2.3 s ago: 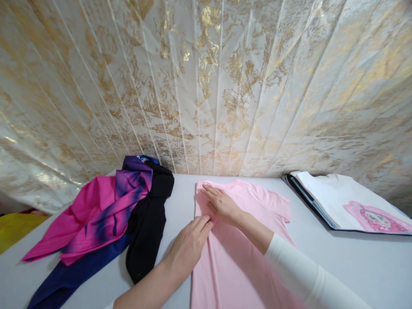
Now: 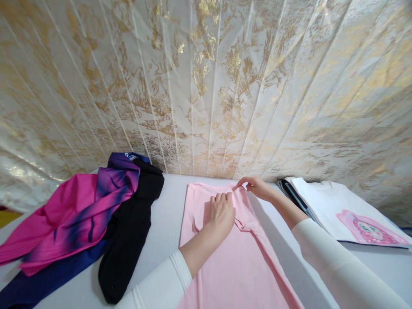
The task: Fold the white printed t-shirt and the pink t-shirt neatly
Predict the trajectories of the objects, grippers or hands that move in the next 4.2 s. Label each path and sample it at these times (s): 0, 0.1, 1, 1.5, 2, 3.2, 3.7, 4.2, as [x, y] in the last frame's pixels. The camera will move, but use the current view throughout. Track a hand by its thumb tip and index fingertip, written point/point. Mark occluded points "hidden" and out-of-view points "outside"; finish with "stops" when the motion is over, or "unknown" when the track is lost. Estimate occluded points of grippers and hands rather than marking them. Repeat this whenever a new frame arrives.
light pink t-shirt: [223, 247] [223, 247] [226, 254] [224, 254] [222, 254] [217, 260] [217, 252] [218, 253]
left hand: [231, 206]/[232, 198] [229, 203]/[232, 197] [238, 219]/[244, 217] [245, 220]/[249, 221] [244, 215]/[243, 219] outside outside outside
right hand: [248, 187]/[238, 188] [245, 188]/[237, 188] [269, 246]/[275, 252] unknown

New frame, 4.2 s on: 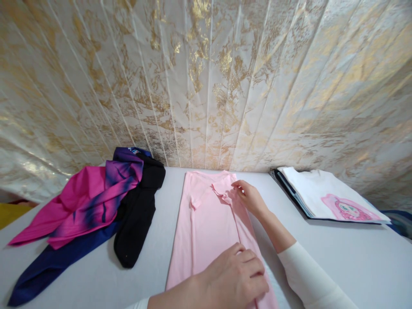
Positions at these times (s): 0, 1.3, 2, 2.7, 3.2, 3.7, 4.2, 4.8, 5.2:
left hand: [265, 289]/[260, 288] [213, 185]/[218, 182] [218, 184]/[214, 179] [215, 193]/[228, 193] [228, 198]/[229, 202] [232, 203]/[230, 206] [227, 206]/[231, 208] [226, 226]/[235, 215] [222, 201]/[224, 203]
right hand: [237, 188]/[231, 187] [231, 186]/[229, 185] [231, 195]/[226, 187] [237, 205]/[226, 198] [238, 201]/[235, 193] [238, 207]/[234, 204] [239, 206]/[234, 207] [248, 212]/[237, 196] [230, 222]/[228, 203]

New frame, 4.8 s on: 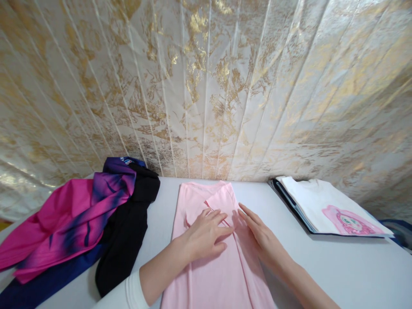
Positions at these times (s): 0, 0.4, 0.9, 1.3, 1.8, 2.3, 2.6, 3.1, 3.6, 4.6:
left hand: [225, 246]/[235, 233] [220, 216]/[223, 218] [228, 220]/[226, 223] [213, 208]/[217, 213] [242, 228]/[238, 211] [242, 238]/[233, 211] [195, 211]/[200, 198] [199, 215]/[203, 201] [203, 237]/[203, 215] outside/[215, 270]
right hand: [249, 228]/[236, 211] [229, 240]/[227, 217] [228, 244]/[226, 219] [227, 252]/[226, 219] [230, 197]/[225, 187] [224, 198]/[223, 185] [212, 204]/[213, 191] [209, 207]/[212, 193] [209, 230]/[209, 209] outside/[231, 283]

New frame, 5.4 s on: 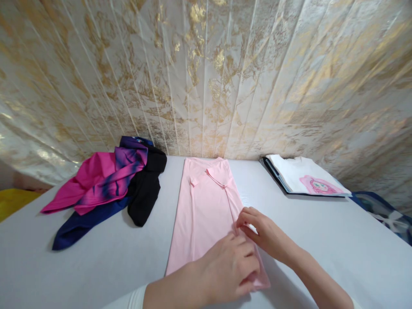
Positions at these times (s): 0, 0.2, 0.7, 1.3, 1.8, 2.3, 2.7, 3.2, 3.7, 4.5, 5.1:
light pink t-shirt: [210, 212] [208, 212] [208, 212] [209, 212] [211, 213] [209, 209] [209, 209] [209, 209] [209, 209] [209, 203] [208, 200]
left hand: [261, 289]/[251, 279] [260, 290]/[252, 278] [260, 291]/[252, 280] [259, 288]/[252, 277] [262, 290]/[254, 284] [246, 282]/[259, 272] [205, 227]/[214, 209] [201, 246]/[200, 215] [204, 261]/[205, 224] [210, 188]/[221, 183] [230, 206]/[230, 191]
right hand: [243, 227]/[239, 232] [274, 277]/[268, 276] [281, 286]/[273, 288] [284, 297]/[275, 298] [253, 217]/[239, 213] [222, 192]/[222, 180] [218, 195]/[220, 178] [216, 207]/[216, 187] [227, 243]/[225, 213] [230, 191]/[224, 191] [241, 182]/[233, 175]

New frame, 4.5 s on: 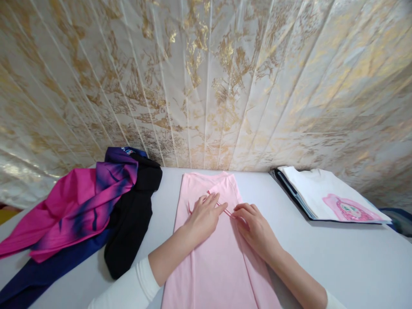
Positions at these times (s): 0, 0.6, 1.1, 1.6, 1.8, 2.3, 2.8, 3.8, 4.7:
light pink t-shirt: [214, 236] [213, 231] [213, 231] [213, 231] [213, 231] [213, 231] [213, 231] [213, 231] [212, 227]
left hand: [216, 212]/[228, 205] [242, 242]/[241, 218] [248, 247]/[242, 220] [199, 195]/[207, 185] [200, 198]/[204, 186] [208, 205]/[208, 190] [213, 204]/[216, 187] [240, 234]/[240, 212] [235, 206]/[234, 209]
right hand: [242, 219]/[233, 219] [255, 205]/[244, 195] [224, 188]/[220, 180] [218, 191]/[217, 181] [214, 197]/[215, 185] [219, 191]/[218, 181] [212, 201]/[216, 186] [230, 191]/[226, 182] [247, 201]/[243, 197]

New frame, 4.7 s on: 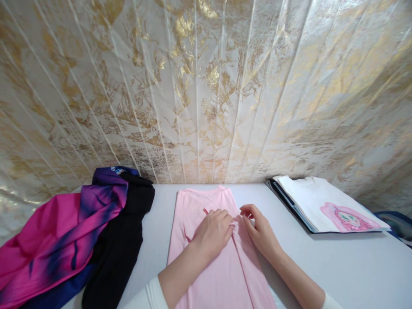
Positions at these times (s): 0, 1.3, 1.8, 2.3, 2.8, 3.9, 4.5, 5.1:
left hand: [233, 225]/[232, 229] [229, 226]/[230, 229] [231, 228]/[230, 231] [229, 229]/[231, 232] [225, 228]/[230, 233] [216, 216]/[219, 220] [212, 215]/[215, 219] [213, 215]/[214, 220]
right hand: [246, 218]/[241, 214] [244, 238]/[230, 235] [239, 232]/[240, 237] [238, 234]/[238, 234] [241, 239]/[235, 239] [240, 237]/[233, 241] [235, 230]/[233, 236] [231, 231]/[230, 238]

